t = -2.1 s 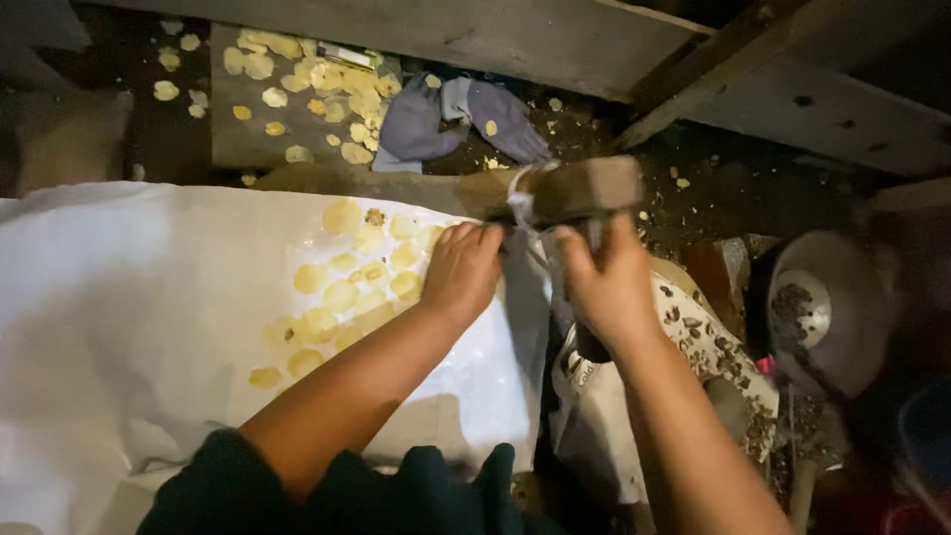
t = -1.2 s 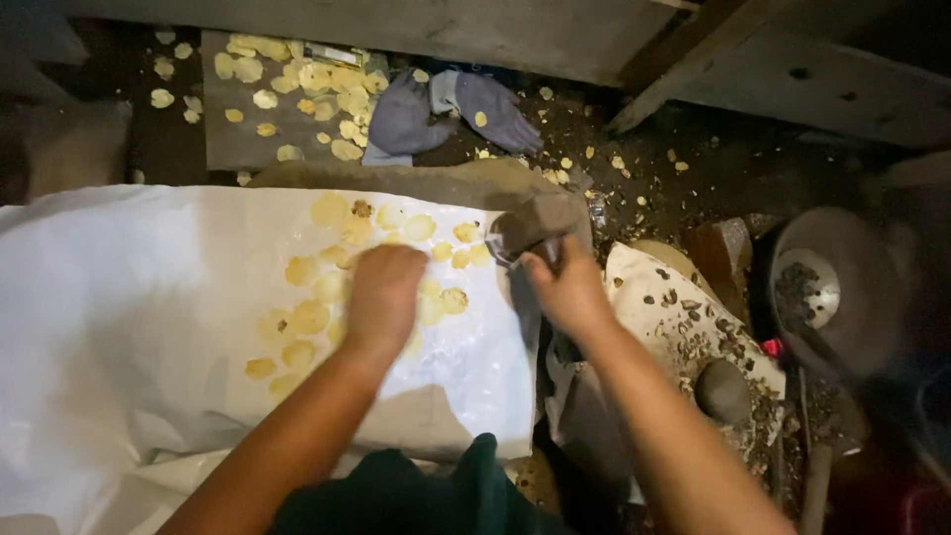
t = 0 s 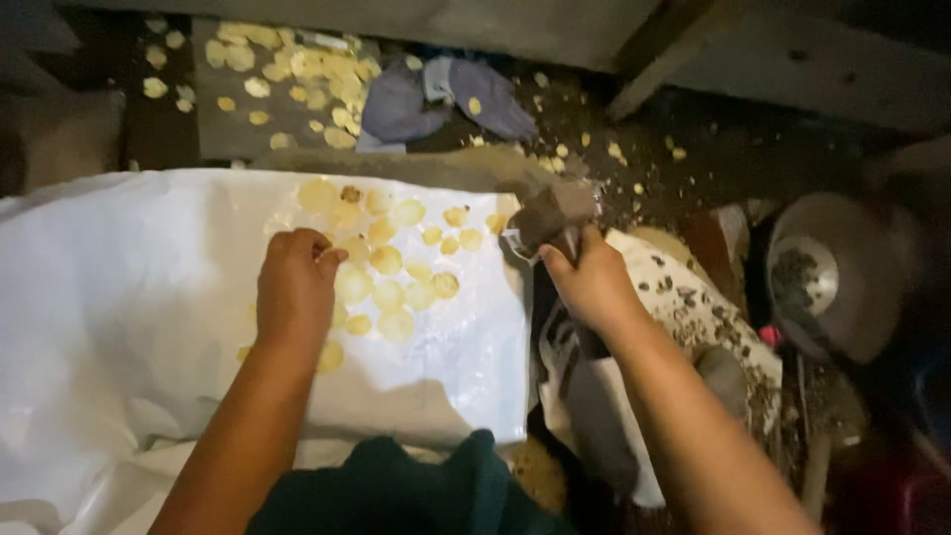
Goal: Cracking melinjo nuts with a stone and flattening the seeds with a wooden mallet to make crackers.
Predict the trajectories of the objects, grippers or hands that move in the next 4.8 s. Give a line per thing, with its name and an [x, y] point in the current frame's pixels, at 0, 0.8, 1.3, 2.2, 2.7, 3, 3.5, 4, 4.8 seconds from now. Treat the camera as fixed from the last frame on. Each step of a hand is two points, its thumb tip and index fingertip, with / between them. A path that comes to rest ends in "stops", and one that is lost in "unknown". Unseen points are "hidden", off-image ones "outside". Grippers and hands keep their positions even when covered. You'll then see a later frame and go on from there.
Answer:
wooden-handled mallet: [562, 235] [490, 271] [482, 268] [470, 324] stops
round grey stone: [721, 374] [721, 374] [721, 374] [721, 374] [731, 369] [670, 427] stops
left hand: [343, 258]/[324, 252] [387, 254]/[389, 232] [385, 267]/[354, 220] [333, 258]/[277, 194] [487, 438]/[466, 439] unknown
right hand: [538, 260]/[568, 253] [481, 297]/[515, 282] [471, 293]/[501, 286] [518, 372]/[542, 345] [722, 398]/[750, 349] [670, 466]/[678, 400] [675, 364]/[673, 361] [727, 375]/[726, 366] [769, 417]/[766, 411]

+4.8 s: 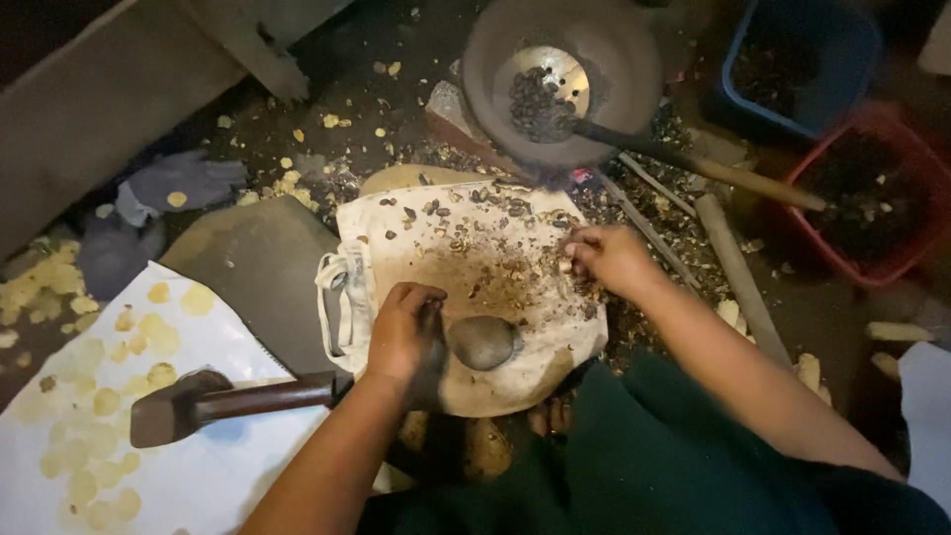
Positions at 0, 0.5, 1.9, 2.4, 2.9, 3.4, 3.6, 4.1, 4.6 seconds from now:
long-handled perforated metal ladle: [544, 91] [544, 91] [544, 91] [545, 87] [560, 70] [560, 72] [559, 72] [546, 69] [550, 69]
batch of dark melinjo nuts: [536, 104] [536, 104] [536, 104] [540, 89] [553, 82] [553, 89] [556, 85] [538, 80] [547, 82]
left hand: [437, 305]/[443, 296] [444, 313]/[450, 304] [455, 323]/[451, 311] [481, 311]/[469, 292] [422, 234]/[417, 235] [442, 286]/[436, 277] [461, 315]/[456, 308] [425, 246]/[423, 220] [466, 301]/[423, 256]
right hand: [571, 260]/[572, 253] [570, 282]/[570, 273] [636, 206]/[649, 172] [699, 199]/[709, 213] [715, 183]/[733, 208] [722, 189]/[716, 206] [724, 197]/[737, 221] [716, 199]/[711, 205] [714, 198]/[717, 183]

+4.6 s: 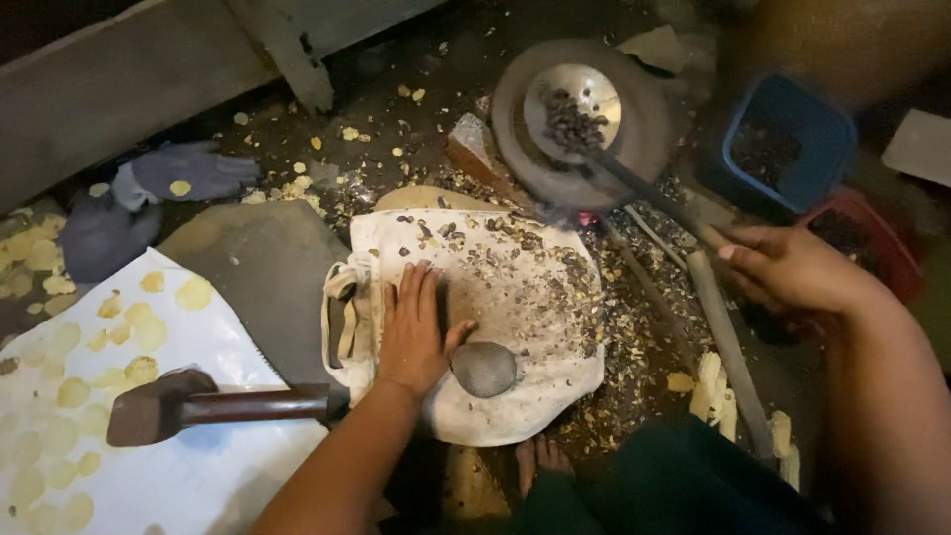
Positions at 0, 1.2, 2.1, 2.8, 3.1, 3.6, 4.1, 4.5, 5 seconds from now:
long-handled perforated metal ladle: [572, 111] [590, 141] [937, 270] [902, 288] [899, 283] [905, 271] [720, 111] [635, 89] [623, 99]
batch of dark melinjo nuts: [571, 123] [463, 301] stops
batch of dark melinjo nuts: hidden hidden [839, 265] [848, 265] [846, 261] [853, 258] [682, 124] [558, 148] [558, 148]
right hand: [722, 249]/[722, 236] [728, 385]/[735, 345] [846, 430]/[879, 414] [864, 418]/[869, 426] [868, 417]/[878, 430] [883, 423]/[866, 442] [784, 297]/[789, 280] [700, 249]/[702, 230] [678, 272]/[687, 229]

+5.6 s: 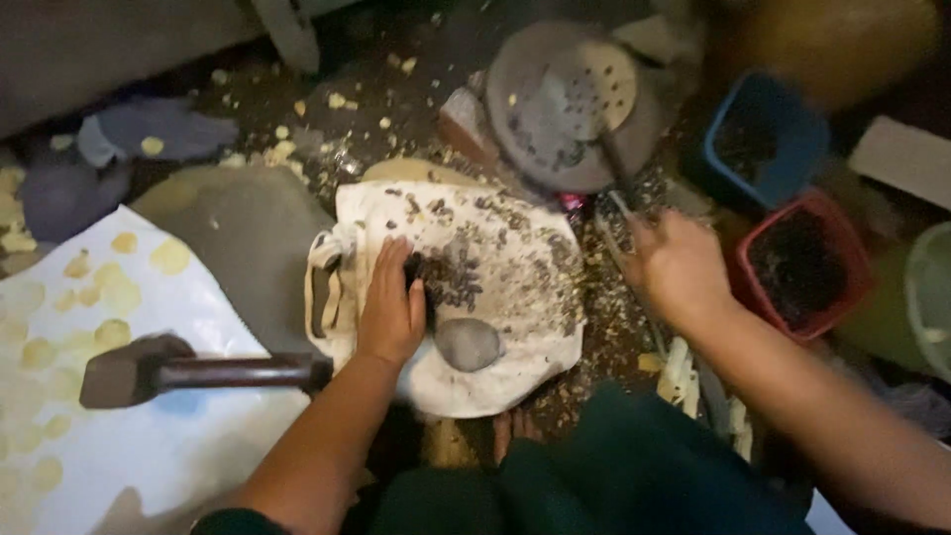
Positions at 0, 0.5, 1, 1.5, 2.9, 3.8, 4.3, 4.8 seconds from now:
round grey stone: [468, 343] [517, 292] [515, 285] [524, 277] [516, 261] [501, 267] [493, 279] [509, 265]
long-handled perforated metal ladle: [590, 89] [565, 99] stops
batch of dark melinjo nuts: [449, 279] [457, 282] [432, 278] [426, 279] [425, 279] [425, 278] [422, 276] hidden
left hand: [416, 280]/[410, 245] [480, 306]/[475, 277] [488, 288]/[479, 264] [501, 286]/[494, 274] [469, 280]/[458, 272] [467, 273]/[468, 263] [460, 272]/[463, 262] [465, 275]/[460, 261]
right hand: [625, 264]/[635, 224] [516, 289]/[523, 274] [507, 293]/[511, 258] [517, 290]/[525, 257] [512, 273]/[516, 238] [493, 282]/[505, 259] [502, 301]/[488, 266] [504, 284]/[508, 251]

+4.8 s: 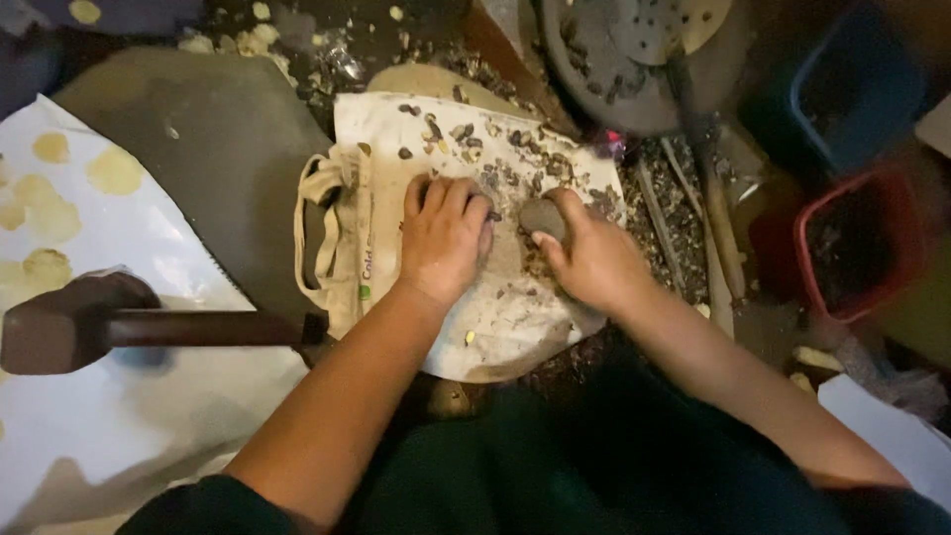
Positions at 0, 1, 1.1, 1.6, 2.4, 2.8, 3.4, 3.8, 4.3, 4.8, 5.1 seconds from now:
round grey stone: [544, 221] [546, 212] [537, 209] [515, 227] [542, 217] [539, 208] [563, 224] [520, 214] [531, 220] [529, 207] [526, 206]
left hand: [488, 227]/[484, 211] [479, 225]/[482, 214] [481, 230]/[482, 214] [486, 233]/[484, 205] [504, 236]/[505, 211] [419, 211]/[425, 181] [514, 232]/[512, 190] [482, 230]/[469, 213] [458, 263]/[437, 208] [463, 264]/[442, 210] [467, 266]/[451, 214]
right hand: [539, 246]/[546, 204] [538, 233]/[558, 198] [535, 237]/[547, 196] [523, 258]/[517, 214] [545, 247]/[552, 199] [531, 234]/[548, 197] [557, 251]/[570, 205] [526, 241]/[527, 195] [529, 254]/[539, 218] [517, 225]/[543, 192] [509, 224]/[537, 191]

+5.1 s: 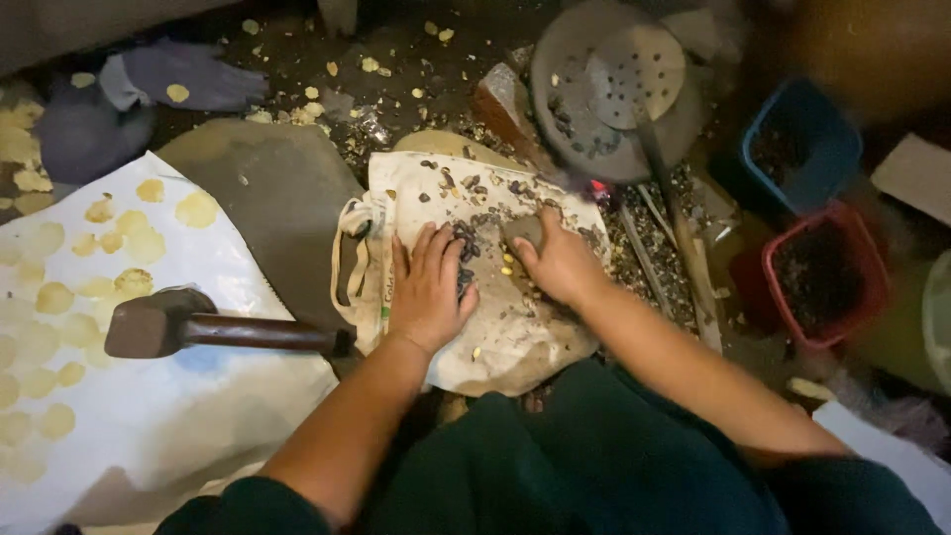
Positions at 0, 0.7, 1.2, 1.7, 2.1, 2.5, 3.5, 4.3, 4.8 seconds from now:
round grey stone: [525, 235] [557, 233] [555, 238] [513, 243] [525, 236] [531, 228] [567, 230] [570, 244] [546, 272]
left hand: [476, 287]/[462, 242] [435, 243]/[429, 237] [512, 233]/[513, 232] [458, 230]/[450, 218] [468, 222]/[472, 207] [491, 221]/[491, 212] [537, 250]/[531, 237] [471, 221]/[477, 205] unknown
right hand: [510, 249]/[533, 224] [555, 247]/[577, 229] [554, 260]/[571, 231] [521, 258]/[526, 222] [522, 263]/[539, 229] [532, 242]/[542, 206] [566, 245]/[580, 214] [567, 264]/[579, 228] [611, 277]/[616, 285]

